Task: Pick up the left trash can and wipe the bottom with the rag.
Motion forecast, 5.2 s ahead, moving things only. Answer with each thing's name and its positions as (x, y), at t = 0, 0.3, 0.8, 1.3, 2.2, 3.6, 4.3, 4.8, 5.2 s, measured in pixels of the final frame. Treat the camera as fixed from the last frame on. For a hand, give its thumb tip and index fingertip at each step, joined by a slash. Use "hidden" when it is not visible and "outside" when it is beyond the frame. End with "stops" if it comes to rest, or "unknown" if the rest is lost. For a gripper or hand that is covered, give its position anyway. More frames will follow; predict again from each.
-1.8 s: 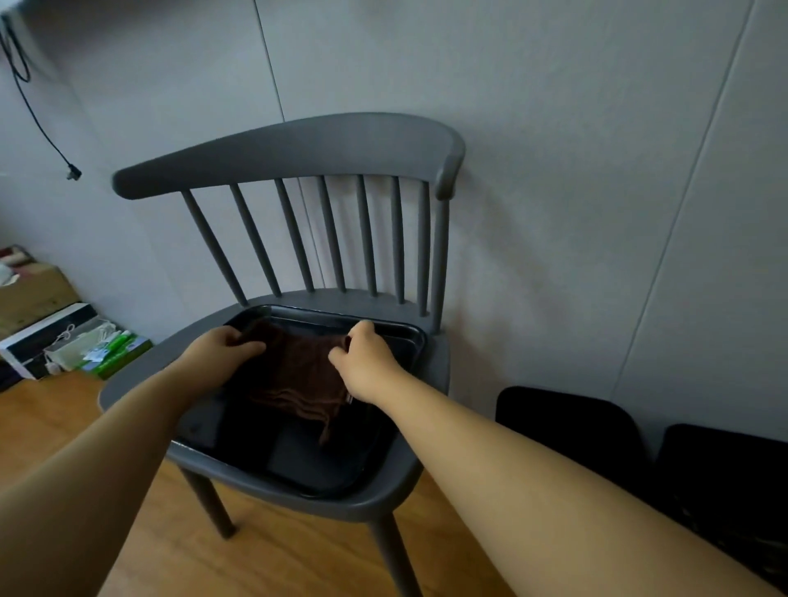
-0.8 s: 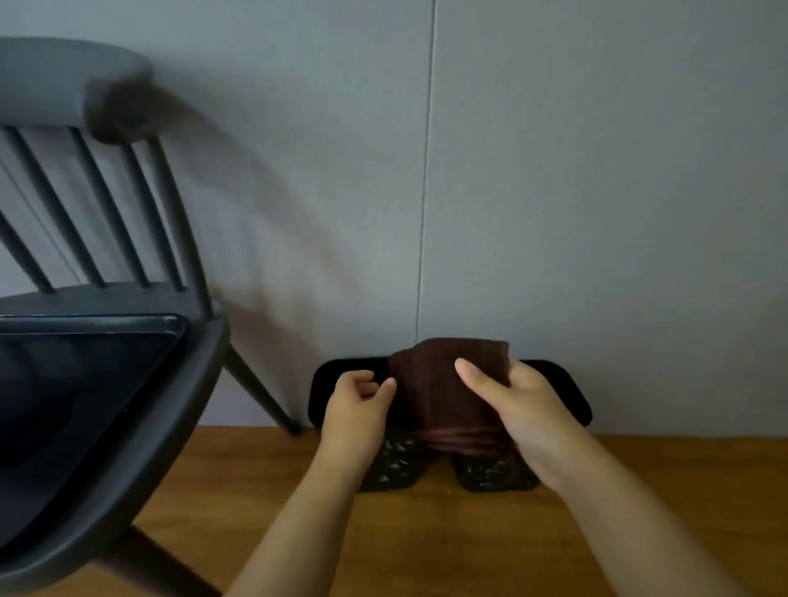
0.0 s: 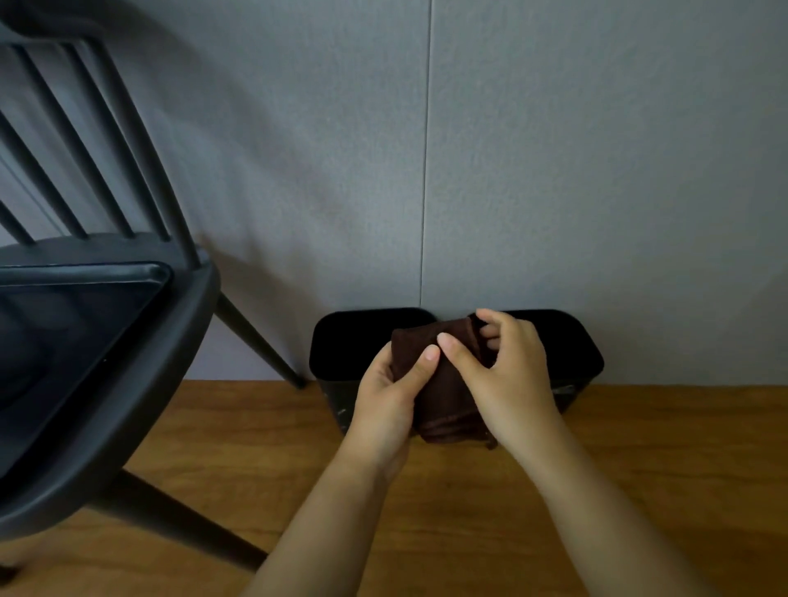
dark brown rag: (441, 382) (443, 386) (457, 380) (468, 397) (477, 432) (382, 480) (387, 471) (346, 485) (343, 481)
black plastic trash can: (363, 369) (363, 369) (363, 369) (363, 369) (369, 374) (401, 532) (431, 526) (434, 526) (429, 518)
left hand: (434, 351)/(440, 336) (439, 347)/(435, 342) (432, 343)/(446, 333) (444, 354)/(476, 360) (421, 373)/(419, 371) (318, 473)/(345, 490) (339, 494)/(358, 516) (336, 495)/(357, 508) (334, 490)/(355, 504)
right hand: (440, 336)/(468, 315) (454, 343)/(438, 340) (444, 353)/(443, 336) (460, 372)/(462, 349) (492, 391)/(489, 386) (368, 486)/(376, 443) (383, 497)/(392, 460) (348, 506)/(345, 462) (346, 504)/(344, 463)

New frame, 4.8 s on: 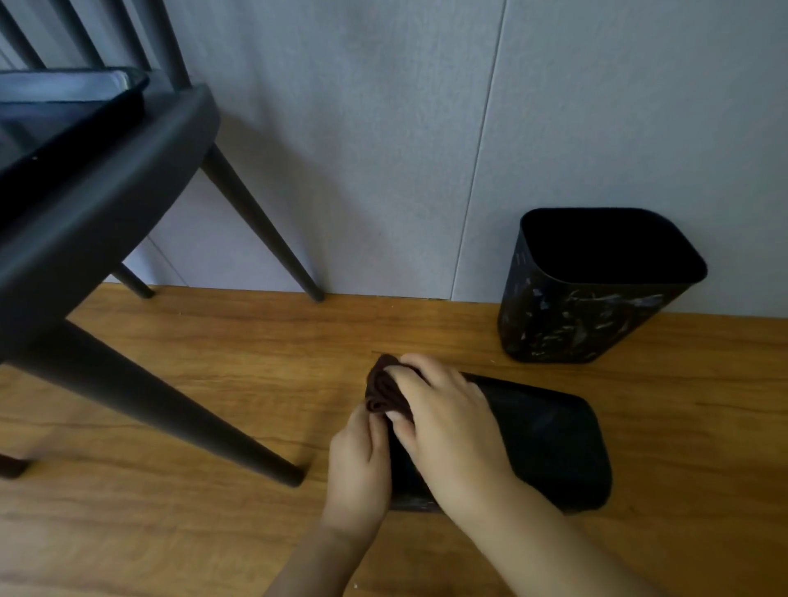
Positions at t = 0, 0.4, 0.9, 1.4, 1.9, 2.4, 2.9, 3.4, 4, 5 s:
dark brown rag: (387, 389) (383, 384) (428, 375) (488, 370) (476, 376) (505, 388) (558, 392) (565, 393) (505, 393) (532, 383)
black plastic trash can: (492, 441) (486, 431) (470, 432) stops
left hand: (373, 401)/(398, 416) (370, 395)/(395, 411) (366, 388)/(386, 412) (368, 379)/(384, 411) (368, 379)/(387, 411) (361, 382)/(377, 412) (361, 380)/(381, 410) (363, 376)/(385, 406) (362, 374)/(385, 395) (365, 372)/(389, 392)
right hand: (389, 412)/(385, 363) (387, 410)/(384, 364) (433, 391)/(429, 349) (489, 386)/(498, 350) (475, 395)/(480, 354) (508, 405)/(508, 366) (555, 402)/(562, 370) (560, 411)/(565, 381) (510, 416)/(512, 375) (533, 400)/(544, 365)

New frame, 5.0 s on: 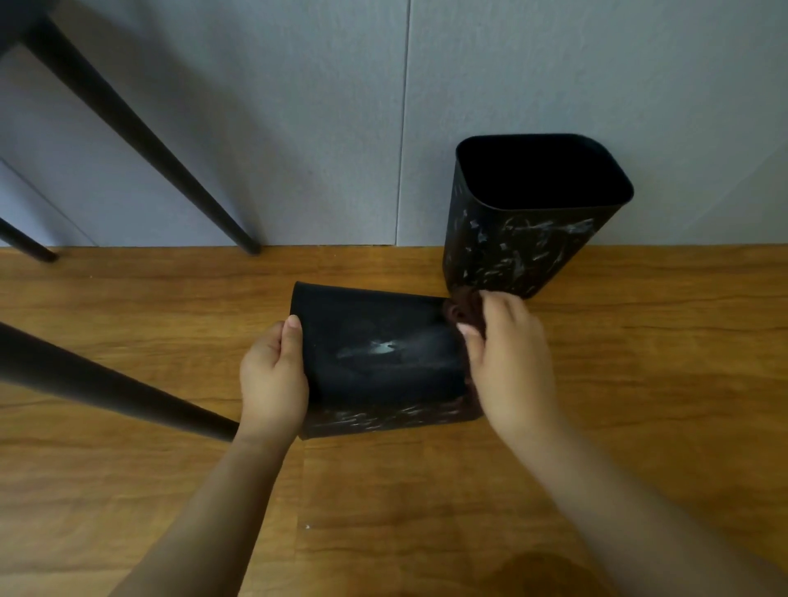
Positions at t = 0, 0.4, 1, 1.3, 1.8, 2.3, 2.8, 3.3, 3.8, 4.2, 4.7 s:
dark brown rag: (465, 313) (440, 315) (339, 350) (404, 320) (376, 322) (349, 331) (339, 335) (330, 341) (380, 309) (408, 333) (309, 365)
right hand: (467, 329)/(478, 294) (442, 335)/(451, 297) (351, 377)/(347, 329) (408, 348)/(414, 302) (378, 356)/(383, 309) (353, 362)/(355, 312) (345, 364)/(344, 312) (331, 363)/(333, 314) (373, 326)/(385, 293) (401, 349)/(410, 313) (312, 391)/(311, 339)

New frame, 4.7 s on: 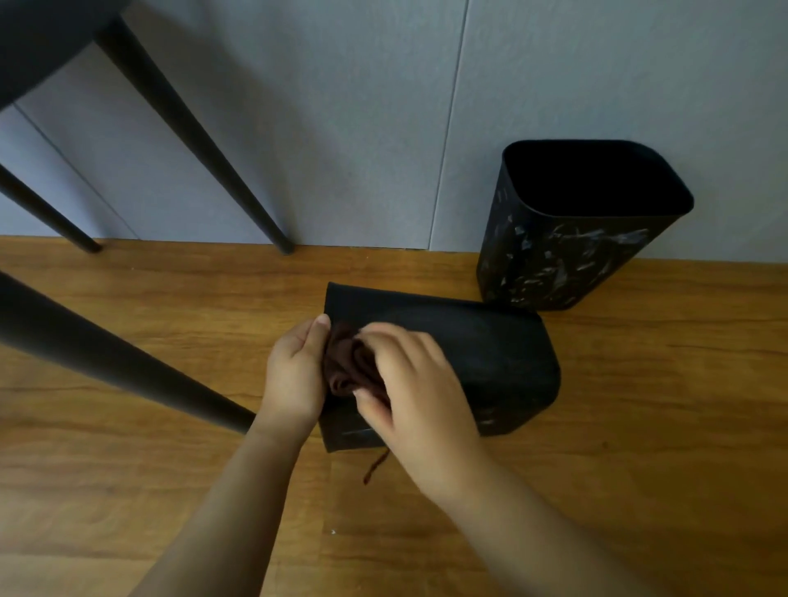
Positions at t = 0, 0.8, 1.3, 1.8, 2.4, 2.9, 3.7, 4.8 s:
dark brown rag: (352, 367) (500, 326) (394, 297) (483, 320) (348, 340) (364, 337) (425, 344) (387, 347)
black plastic trash can: (437, 366) (430, 354) (434, 352) (426, 345) (414, 372) (414, 375) (402, 377) (402, 378)
left hand: (327, 311)/(348, 341) (327, 278)/(354, 305) (329, 306)/(361, 348) (328, 281)/(362, 320) (311, 303)/(354, 332) (308, 299)/(351, 341) (305, 298)/(342, 330) (301, 295)/(332, 334)
right hand: (355, 394)/(355, 340) (491, 343)/(510, 302) (387, 311)/(403, 274) (472, 343)/(490, 298) (353, 377)/(343, 320) (369, 363)/(361, 303) (425, 372)/(421, 320) (389, 378)/(379, 322)

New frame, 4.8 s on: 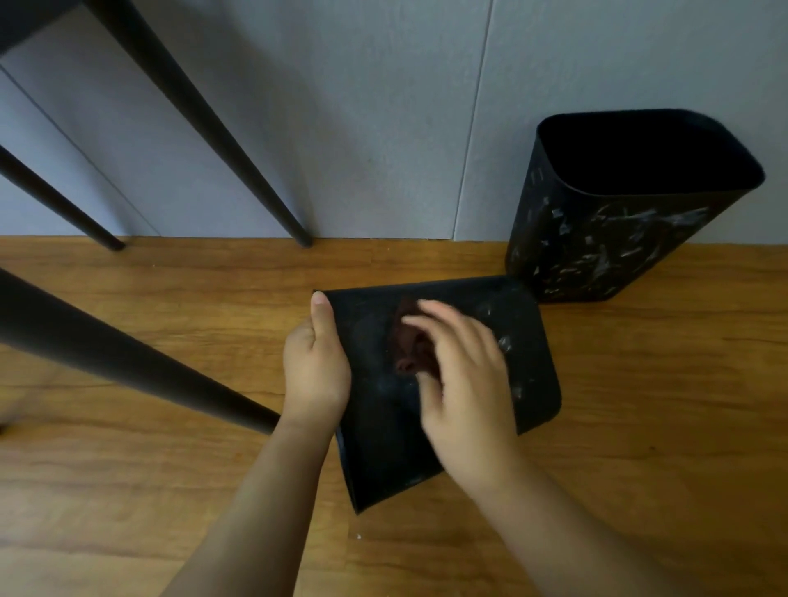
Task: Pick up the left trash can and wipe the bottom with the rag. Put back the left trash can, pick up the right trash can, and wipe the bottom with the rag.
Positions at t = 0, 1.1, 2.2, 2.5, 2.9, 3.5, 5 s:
dark brown rag: (415, 343) (439, 361) (528, 325) (457, 381) (435, 374) (461, 420) (662, 233)
black plastic trash can: (431, 377) (429, 389) (430, 388) (429, 382) (429, 378) (423, 381) (408, 245)
left hand: (321, 288)/(355, 330) (315, 299)/(341, 347) (314, 300)/(334, 352) (314, 294)/(336, 342) (315, 287)/(340, 336) (307, 288)/(337, 330) (531, 180)/(531, 180)
right hand: (417, 377)/(406, 317) (456, 394)/(430, 341) (517, 339)/(531, 296) (470, 414)/(450, 360) (443, 406)/(427, 353) (475, 443)/(444, 401) (689, 188)/(679, 147)

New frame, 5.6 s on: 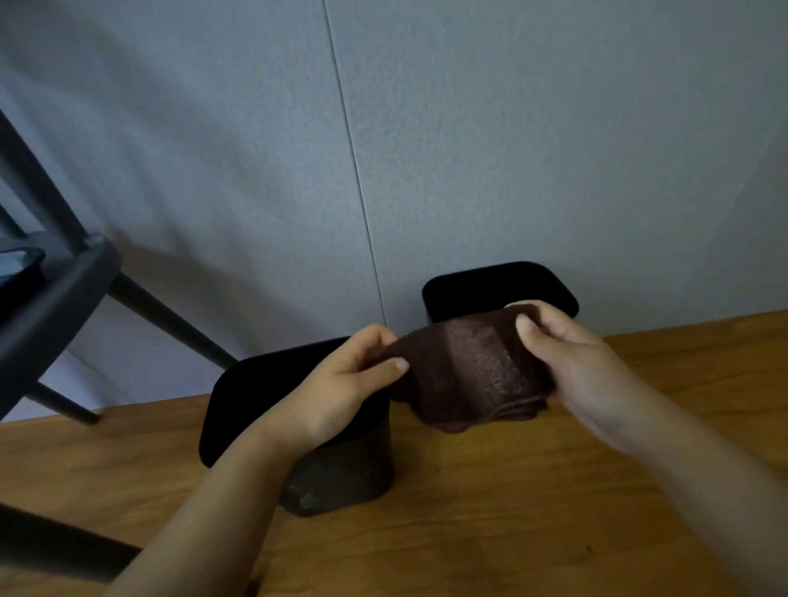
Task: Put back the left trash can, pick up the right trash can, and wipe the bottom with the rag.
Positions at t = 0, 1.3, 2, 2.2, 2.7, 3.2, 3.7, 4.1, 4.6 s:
dark brown rag: (470, 369) (460, 368) (451, 391) (452, 389) (475, 391) (487, 404) (436, 428) (301, 468) (370, 453)
black plastic trash can: (305, 431) (305, 431) (305, 431) (305, 431) (305, 438) (297, 429) (353, 463) (359, 476) (344, 479)
left hand: (406, 360)/(402, 364) (454, 372)/(450, 338) (407, 359)/(433, 361) (397, 354)/(427, 366) (368, 338)/(368, 363) (343, 386)/(346, 380) (258, 445)/(288, 478) (254, 467)/(288, 492) (249, 461)/(282, 473)
right hand: (513, 317)/(486, 317) (460, 342)/(445, 342) (437, 370)/(433, 360) (453, 358)/(444, 345) (486, 349)/(466, 351) (490, 360)/(486, 348) (428, 396)/(425, 375) (291, 532)/(297, 466) (370, 498)/(364, 432)

